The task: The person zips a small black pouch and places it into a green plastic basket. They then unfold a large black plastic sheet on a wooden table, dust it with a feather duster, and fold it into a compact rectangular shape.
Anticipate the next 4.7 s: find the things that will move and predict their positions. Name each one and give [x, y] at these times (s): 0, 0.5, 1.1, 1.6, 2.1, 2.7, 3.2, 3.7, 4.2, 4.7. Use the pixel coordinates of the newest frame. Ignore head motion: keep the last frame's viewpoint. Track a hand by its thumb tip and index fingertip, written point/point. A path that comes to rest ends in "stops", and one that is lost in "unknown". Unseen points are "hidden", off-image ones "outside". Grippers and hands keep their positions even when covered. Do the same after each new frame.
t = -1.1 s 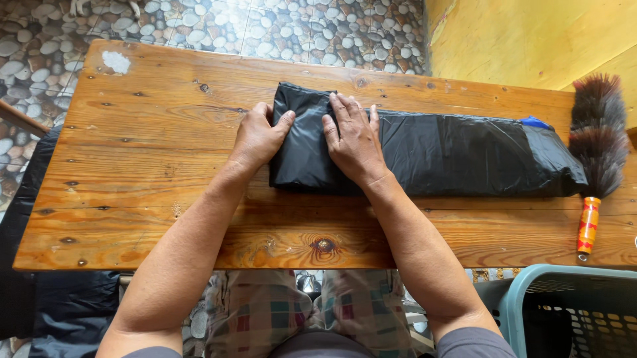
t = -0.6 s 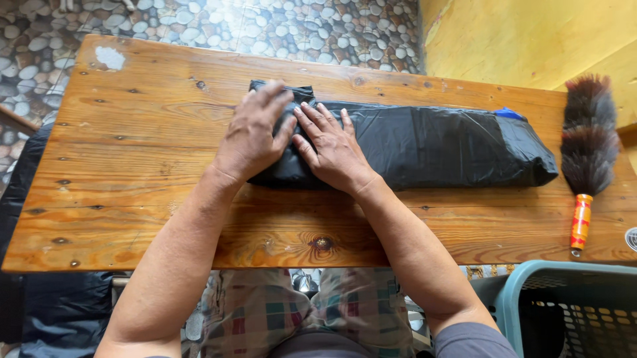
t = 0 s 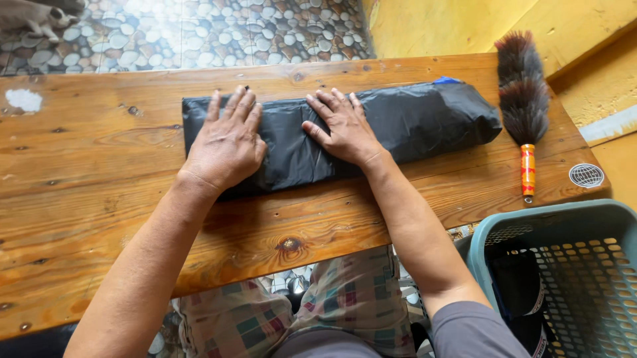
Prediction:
folded black plastic sheet: [340, 134] [334, 134] [334, 135] [351, 128] [346, 129] [340, 128] [345, 125] [356, 123] [365, 122] [364, 125]
left hand: [261, 137]/[257, 109] [281, 142]/[269, 112] [282, 141]/[269, 111] [267, 116]/[259, 92] [218, 102]/[194, 94] [204, 118]/[186, 119] [215, 93]/[199, 87] [256, 122]/[261, 103] [301, 152]/[291, 122] [287, 147]/[278, 124]
right hand: [304, 125]/[306, 97] [362, 76]/[353, 68] [453, 69]/[435, 68] [284, 152]/[283, 131] [251, 193]/[240, 168] [261, 178]/[240, 161] [268, 172]/[247, 151] [281, 158]/[275, 147] [311, 119]/[312, 98] [301, 141]/[298, 115]

